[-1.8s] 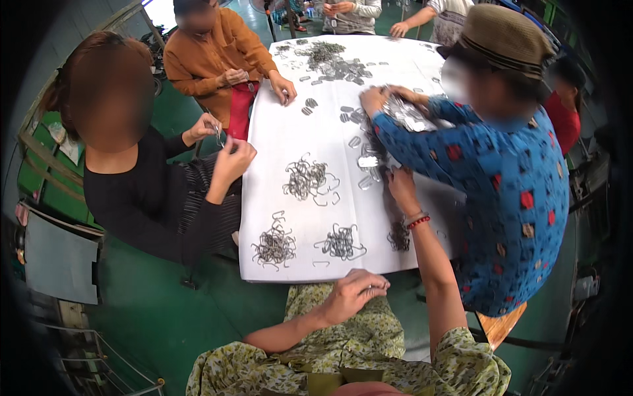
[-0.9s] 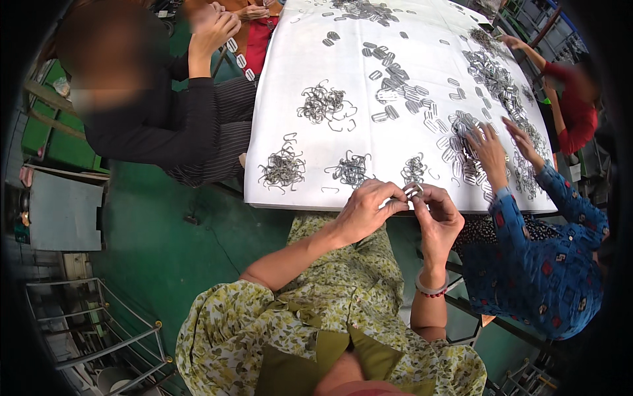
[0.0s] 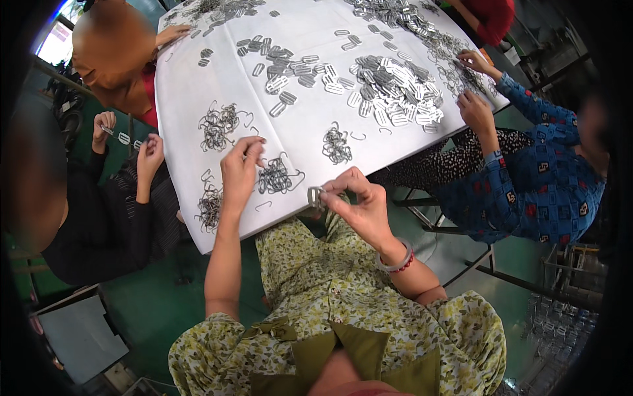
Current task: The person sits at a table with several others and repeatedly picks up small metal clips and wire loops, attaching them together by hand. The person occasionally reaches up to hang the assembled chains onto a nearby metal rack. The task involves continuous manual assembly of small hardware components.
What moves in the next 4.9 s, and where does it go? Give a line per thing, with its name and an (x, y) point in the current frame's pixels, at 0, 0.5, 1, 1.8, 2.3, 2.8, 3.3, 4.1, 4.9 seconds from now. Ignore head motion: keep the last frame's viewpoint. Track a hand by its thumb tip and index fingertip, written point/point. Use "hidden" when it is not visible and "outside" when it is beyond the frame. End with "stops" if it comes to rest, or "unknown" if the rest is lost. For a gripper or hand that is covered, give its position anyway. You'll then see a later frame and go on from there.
long chain of metal clips and hooks: (316, 205) (319, 205) (332, 197) (542, 320) (516, 383) outside outside outside outside
slotted metal clip: (315, 196) (323, 192) (335, 185) hidden hidden hidden hidden hidden hidden
wire hook: (261, 145) (321, 179) (333, 173) (591, 290) hidden hidden hidden hidden hidden
left hand: (257, 148)/(260, 143) (317, 186)/(315, 183) (332, 185)/(331, 176) (402, 177)/(406, 172) (364, 172)/(368, 168) (360, 175)/(366, 169) (362, 170)/(365, 165) (356, 164)/(359, 160) (354, 170)/(359, 164)
right hand: (324, 198)/(324, 189) (330, 195)/(329, 184) (398, 155)/(399, 130) (567, 298)/(579, 304) unknown

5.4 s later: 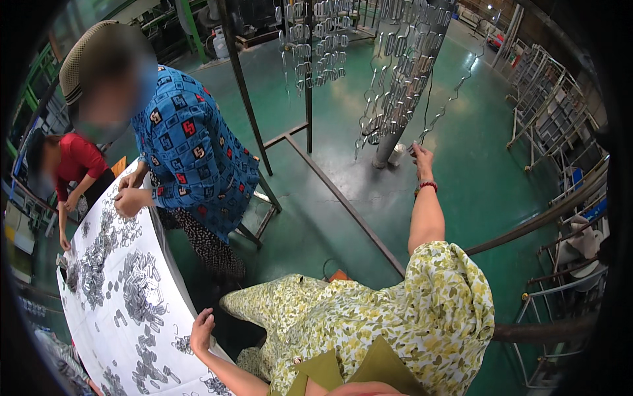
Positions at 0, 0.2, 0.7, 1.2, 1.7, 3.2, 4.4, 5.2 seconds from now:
short chain of metal clips and hooks: hidden hidden (354, 192) (198, 352) (188, 354) (189, 342) (195, 334) (191, 326)
left hand: (212, 316)/(211, 309) (212, 316)/(211, 309) (224, 307)/(222, 302) (199, 360)/(195, 359) (194, 358)/(189, 355) (197, 372)/(184, 376) outside outside
right hand: (412, 144)/(410, 145) (421, 147)/(423, 148) (353, 197)/(352, 194) (205, 354)/(202, 355) (167, 308)/(151, 301) (187, 337)/(178, 333) (188, 327)/(178, 322) (192, 321)/(181, 319)

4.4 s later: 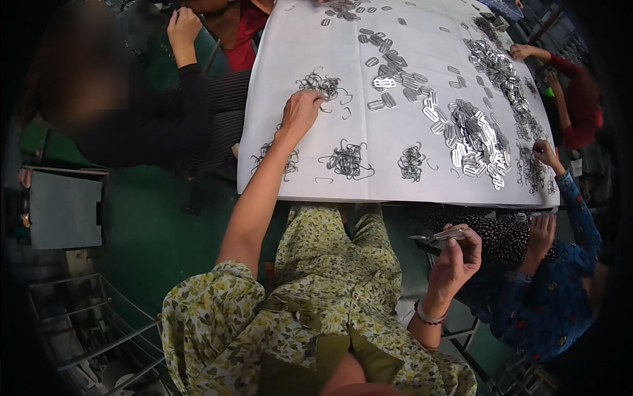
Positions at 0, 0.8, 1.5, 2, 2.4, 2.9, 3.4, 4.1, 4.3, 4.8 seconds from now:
short chain of metal clips and hooks: (436, 238) (444, 235) (418, 227) (435, 224) (423, 225) (417, 225) (432, 213) (425, 227) (424, 231) (438, 222)
slotted metal clip: hidden hidden hidden hidden hidden (450, 114) (441, 204) (439, 223) (440, 228) (445, 221)
left hand: (321, 102)/(323, 97) (317, 94)/(320, 87) (364, 112)/(365, 111) (427, 227)/(429, 219) (416, 229)/(418, 222) (411, 233)/(414, 222) (423, 223)/(423, 212) (345, 112)/(345, 108) (317, 74)/(318, 72) (309, 72)/(310, 69)
right hand: (449, 239)/(460, 231) (448, 242)/(458, 234) (430, 230)/(435, 228) (424, 231)/(435, 223) (459, 138)/(456, 134) (447, 119)/(449, 113) (444, 212)/(458, 195) (437, 234)/(451, 225) (439, 238)/(452, 229) (442, 232)/(455, 225)

